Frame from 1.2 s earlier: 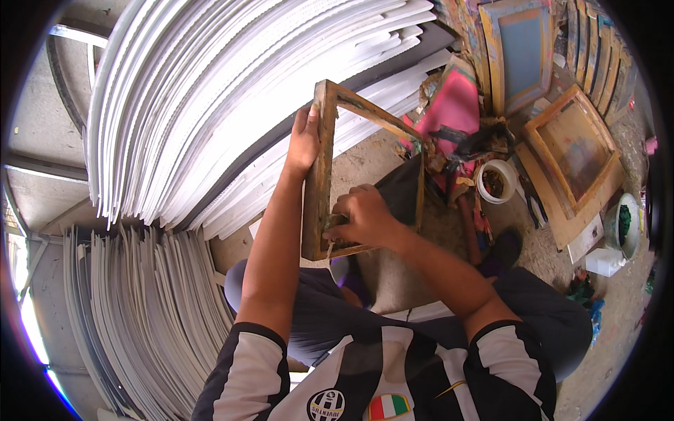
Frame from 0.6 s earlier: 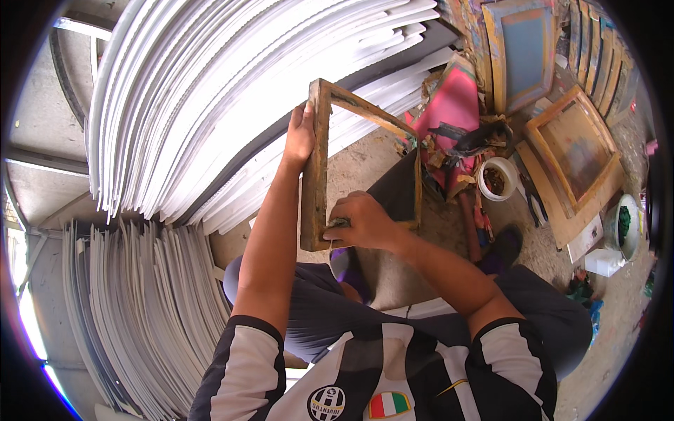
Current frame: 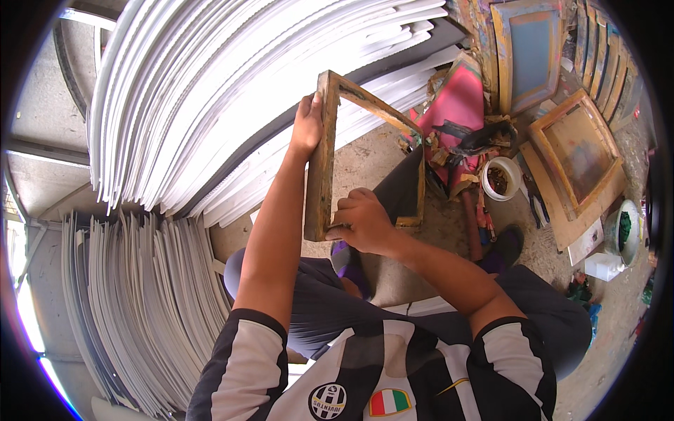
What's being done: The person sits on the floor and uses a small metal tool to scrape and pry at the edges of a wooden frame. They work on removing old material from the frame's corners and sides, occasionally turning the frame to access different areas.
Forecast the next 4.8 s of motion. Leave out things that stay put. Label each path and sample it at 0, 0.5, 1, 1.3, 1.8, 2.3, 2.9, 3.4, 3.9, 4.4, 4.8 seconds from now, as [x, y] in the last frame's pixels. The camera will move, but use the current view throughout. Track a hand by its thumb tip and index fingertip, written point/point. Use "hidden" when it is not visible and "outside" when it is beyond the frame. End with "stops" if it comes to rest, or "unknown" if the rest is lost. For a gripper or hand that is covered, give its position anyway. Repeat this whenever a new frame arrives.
paint-stained wooden frame: [365, 160] [364, 160] [366, 162] [367, 156] [356, 153] [350, 146] [353, 131] stops
black screen mesh with taped edge: [401, 186] [401, 190] [397, 191] [401, 185] [395, 181] [385, 177] [392, 174] [389, 176] [405, 189] [408, 189] [416, 196]
left hand: [317, 94]/[319, 99] [313, 95]/[316, 101] [321, 133]/[318, 147] [310, 118]/[313, 138] [307, 114]/[304, 130] [308, 110]/[305, 124] [335, 93]/[321, 103] stops
right hand: [331, 236]/[335, 225] [341, 227]/[343, 224] [340, 223]/[339, 221] [344, 204]/[346, 201] [352, 199]/[353, 201] [367, 221]/[370, 219] [355, 222]/[369, 197] [359, 204]/[361, 194] [389, 234]/[390, 223] [407, 232]/[409, 230] [422, 250]/[423, 249]

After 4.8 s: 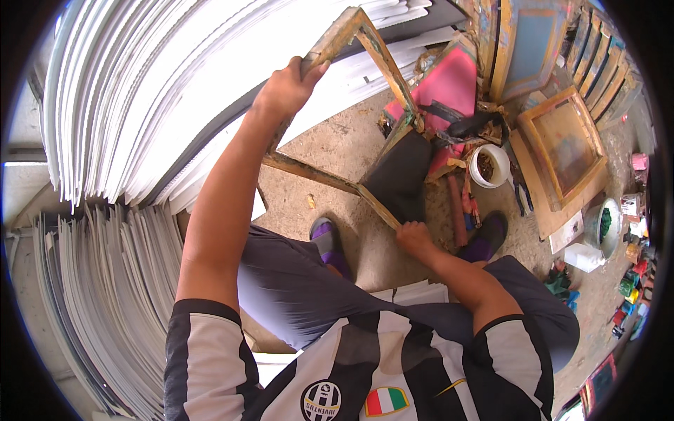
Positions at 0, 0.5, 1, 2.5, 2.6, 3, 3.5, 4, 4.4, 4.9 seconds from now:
paint-stained wooden frame: [341, 107] [344, 107] [344, 104] [330, 130] [330, 130] [334, 142] [347, 129] [346, 127] [348, 126] [342, 126]
black screen mesh with taped edge: [398, 177] [398, 174] [403, 175] [389, 183] [388, 182] [385, 194] [383, 213] [387, 208] [363, 251] [363, 238]
left hand: [327, 64]/[300, 71] [332, 65]/[304, 71] [333, 65]/[306, 70] [249, 40]/[296, 49] [257, 53]/[306, 63] [319, 150]/[318, 151] [343, 89]/[332, 107] [324, 120]/[310, 140] [329, 121]/[313, 145] [323, 119]/[307, 143]
right hand: [404, 234]/[406, 233] [411, 231]/[424, 226] [365, 194]/[366, 189] [354, 219]/[355, 217] [351, 219]/[352, 217] [339, 231]/[338, 228] [336, 201]/[330, 189] [331, 205]/[331, 187] [314, 208]/[323, 185] [310, 205]/[308, 201]

